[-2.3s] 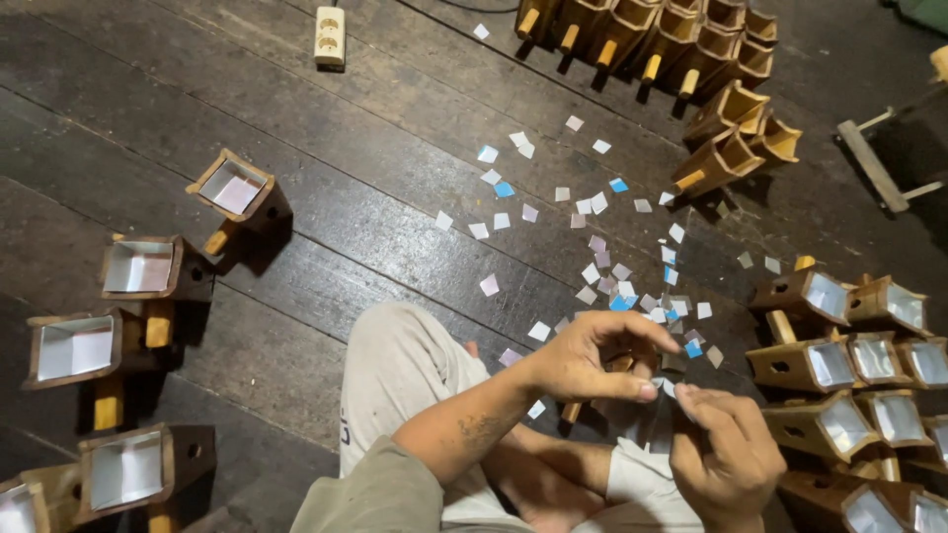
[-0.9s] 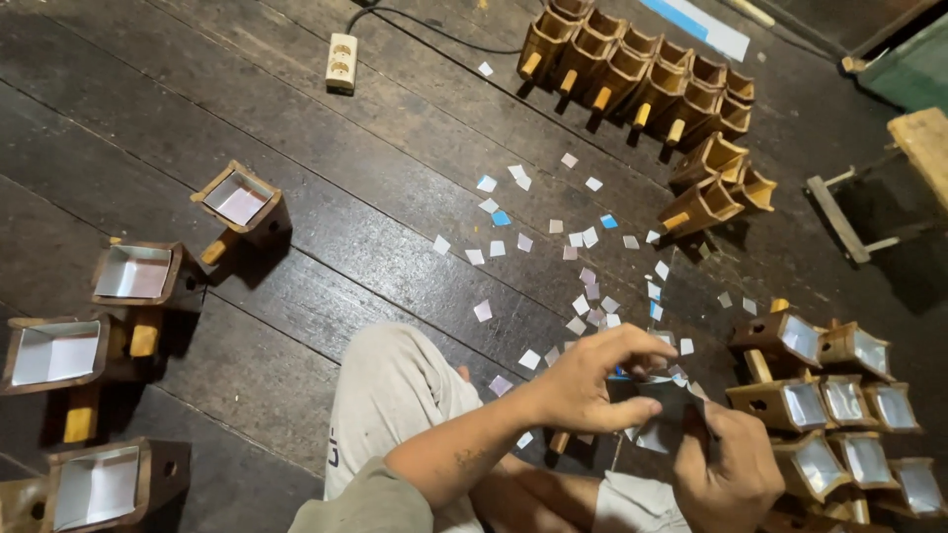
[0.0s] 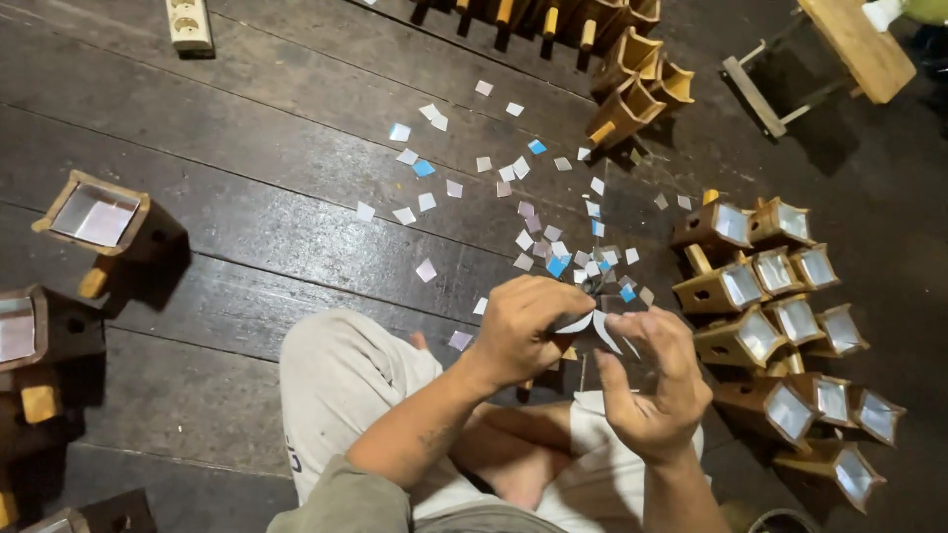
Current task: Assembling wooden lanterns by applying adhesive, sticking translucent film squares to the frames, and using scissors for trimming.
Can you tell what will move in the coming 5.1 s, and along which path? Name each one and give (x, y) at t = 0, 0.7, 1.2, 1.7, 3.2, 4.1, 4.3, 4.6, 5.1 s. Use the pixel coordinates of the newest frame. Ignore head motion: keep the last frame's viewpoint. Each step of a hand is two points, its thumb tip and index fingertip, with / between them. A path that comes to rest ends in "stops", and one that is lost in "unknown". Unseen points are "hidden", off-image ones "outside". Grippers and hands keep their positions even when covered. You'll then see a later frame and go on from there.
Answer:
translucent white and blue film piece: (595, 326) (609, 303) (617, 306) (613, 330) (590, 332) (597, 342) (598, 354) stops
left hand: (576, 329)/(585, 311) (568, 338)/(591, 320) (582, 331)/(585, 322) (585, 351)/(602, 326) (581, 322)/(583, 314) (574, 339)/(586, 328) (584, 345)/(590, 337) stops
right hand: (605, 354)/(646, 318) (655, 269)/(633, 282) (636, 310)/(638, 287) (645, 343)/(645, 319) (601, 353)/(617, 321) (621, 354)/(628, 319) (623, 368)/(620, 341) (637, 377)/(624, 350) (634, 375)/(633, 334)

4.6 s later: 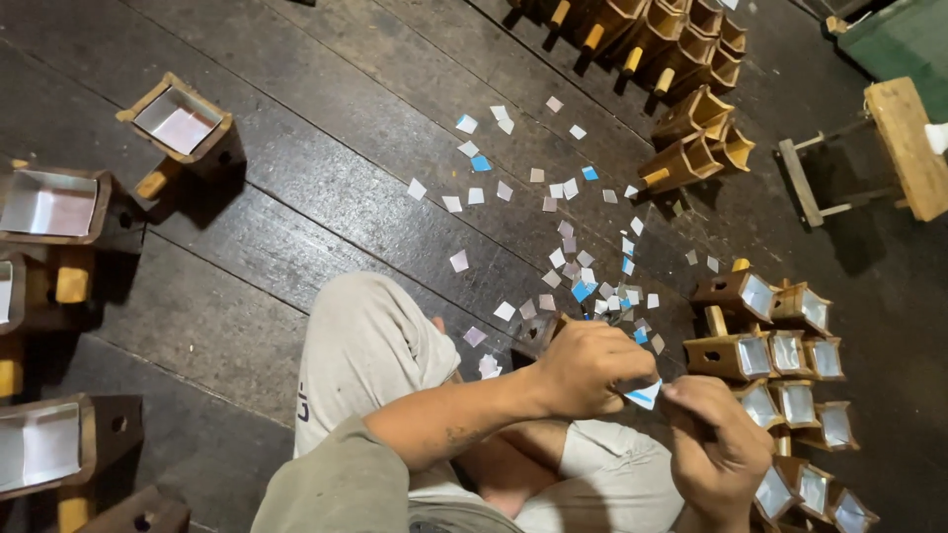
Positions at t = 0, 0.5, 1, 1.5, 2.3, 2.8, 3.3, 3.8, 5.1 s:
translucent white and blue film piece: (646, 395) (645, 393) (648, 388) (644, 390) (641, 382) (643, 385) (647, 361) (643, 360) (645, 381)
left hand: (625, 377)/(638, 374) (630, 376)/(638, 374) (621, 376)/(640, 370) (613, 384)/(640, 372) (610, 373)/(646, 367) (613, 369)/(645, 369) (614, 359)/(637, 348) (617, 360)/(637, 348) (620, 369)/(635, 365)
right hand: (673, 420)/(669, 392) (669, 418)/(679, 378) (671, 419)/(685, 379) (669, 425)/(681, 385) (662, 408)/(677, 389) (669, 409)/(686, 394) (692, 409)/(716, 384) (691, 397)/(716, 387) (663, 405)/(658, 398)

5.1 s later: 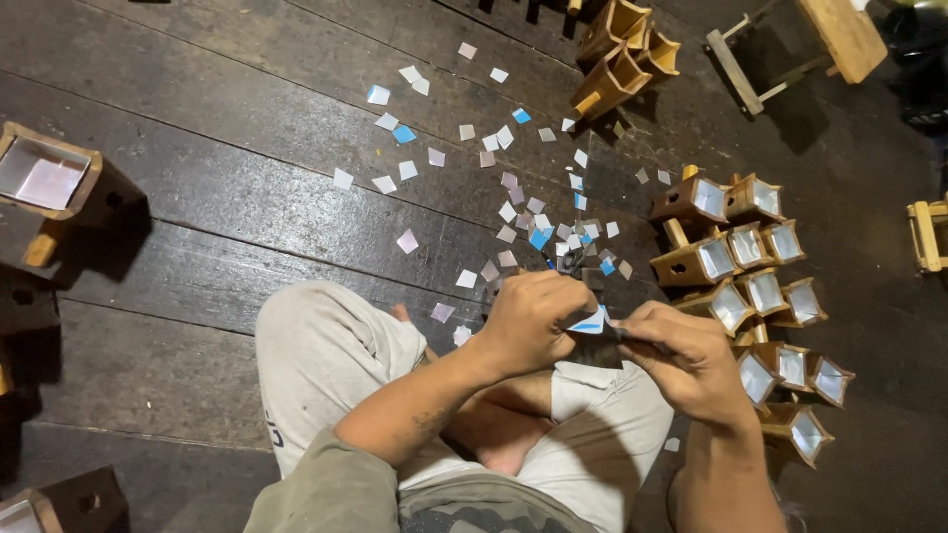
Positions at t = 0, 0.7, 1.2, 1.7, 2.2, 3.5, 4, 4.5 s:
translucent white and blue film piece: (595, 323) (592, 319) (609, 337) (607, 334) (614, 346) (610, 355) (598, 332) (593, 330)
left hand: (570, 316)/(582, 310) (583, 323)/(595, 306) (592, 346)/(599, 323) (591, 341)/(609, 301) (573, 349)/(611, 311) (579, 358)/(591, 340) (577, 340)/(591, 301) (572, 342)/(581, 291)
right hand: (617, 341)/(610, 336) (619, 319)/(610, 306) (622, 328)/(627, 331) (628, 323)/(631, 330) (630, 325)/(631, 334) (630, 342)/(626, 343) (616, 329)/(619, 327) (616, 339)/(614, 327)

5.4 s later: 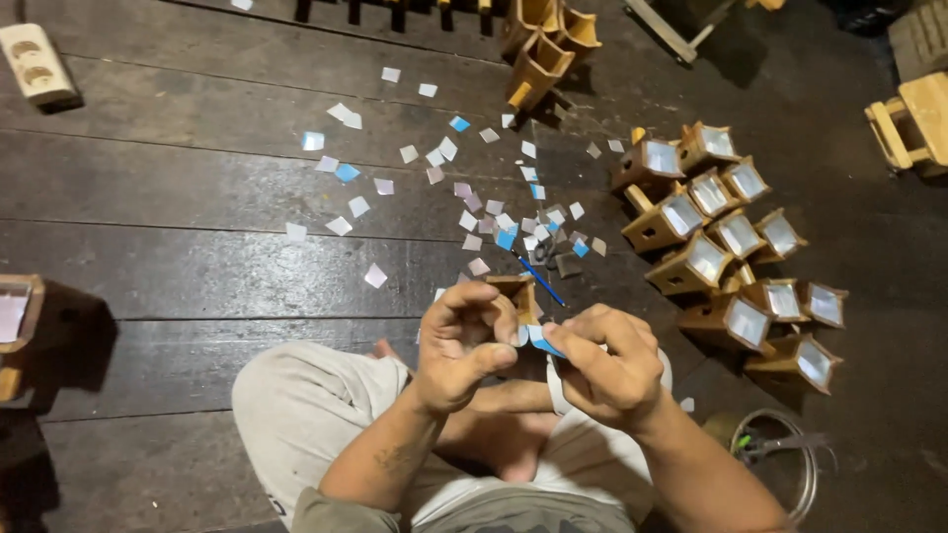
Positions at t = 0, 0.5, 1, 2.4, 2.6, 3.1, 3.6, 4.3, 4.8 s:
translucent white and blue film piece: (533, 339) (539, 336) (534, 336) (544, 339) (548, 331) (544, 309) (529, 323) stops
left hand: (514, 356)/(493, 291) (510, 352)/(498, 302) (503, 345)/(493, 288) (518, 331)/(499, 280) (542, 332)/(505, 273) (530, 301)/(539, 273) (514, 300)/(525, 305) (520, 314)/(526, 321) (518, 321)/(522, 325)
right hand: (560, 333)/(547, 334) (564, 336)/(549, 332) (562, 342)/(549, 335) (571, 343)/(551, 326) (579, 329)/(568, 315) (561, 317)/(556, 309) (540, 327)/(555, 297) (548, 329)/(555, 293) (553, 319)/(545, 307)

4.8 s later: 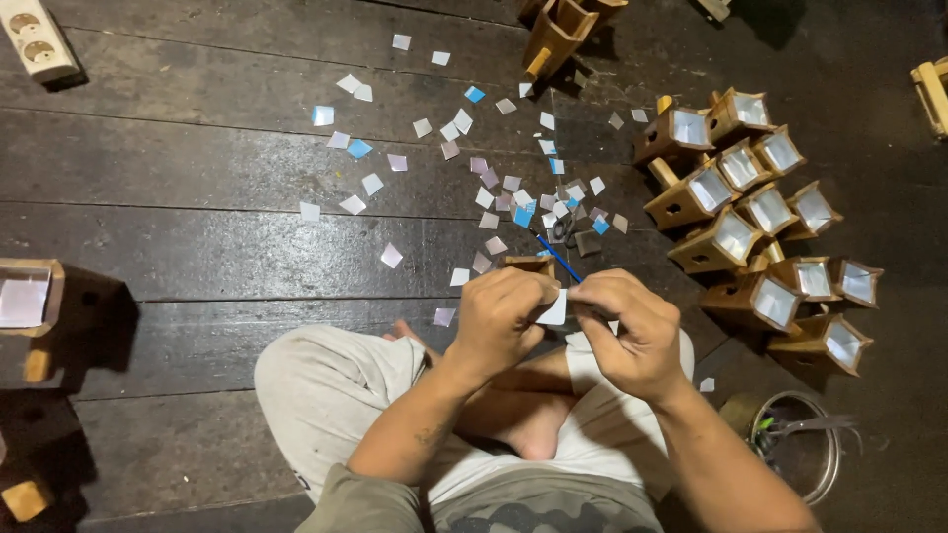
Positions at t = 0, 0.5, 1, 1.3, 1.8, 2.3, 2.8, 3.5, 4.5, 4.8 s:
translucent white and blue film piece: (558, 308) (561, 302) (556, 302) (557, 310) (562, 313) (553, 291) (552, 289) (546, 294) (571, 331) (570, 332)
left hand: (540, 303)/(544, 308) (544, 306)/(547, 303) (536, 308)/(545, 299) (534, 312)/(546, 300) (537, 313)/(548, 307) (529, 294)/(537, 288) (534, 291)/(543, 277) (536, 301)/(548, 281) (560, 337)/(561, 316) (548, 331)/(560, 323)
right hand: (577, 302)/(569, 290) (580, 309)/(580, 288) (578, 314)/(574, 304) (576, 317)/(578, 302) (582, 319)/(586, 302) (621, 275)/(615, 263) (603, 300)/(610, 290) (580, 301)/(564, 290) (595, 326)/(581, 329) (589, 331)/(575, 329)

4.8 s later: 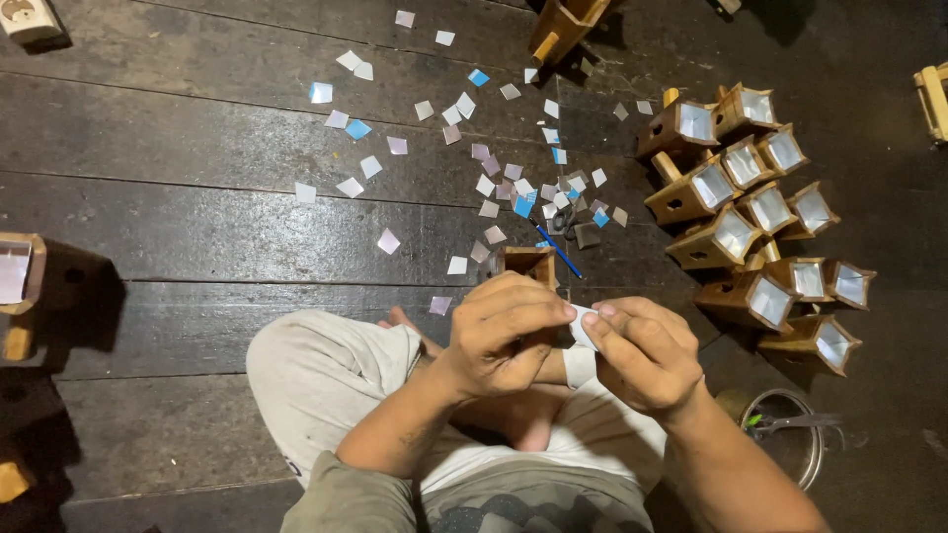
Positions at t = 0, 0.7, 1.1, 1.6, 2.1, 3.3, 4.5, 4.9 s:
translucent white and blue film piece: (579, 326) (580, 333) (583, 331) (577, 339) (573, 333) (552, 310) (559, 290) (557, 301)
left hand: (557, 324)/(572, 317) (564, 336)/(563, 310) (563, 339)/(559, 303) (558, 346)/(543, 301) (552, 347)/(537, 308) (543, 299)/(531, 246) (531, 281)/(559, 271) (540, 278)/(548, 290)
right hand: (597, 325)/(583, 323) (600, 330)/(587, 332) (605, 331)/(591, 333) (598, 335)/(585, 336) (598, 332)/(586, 331) (588, 306)/(573, 301) (573, 295)/(574, 280) (567, 306)/(582, 259)

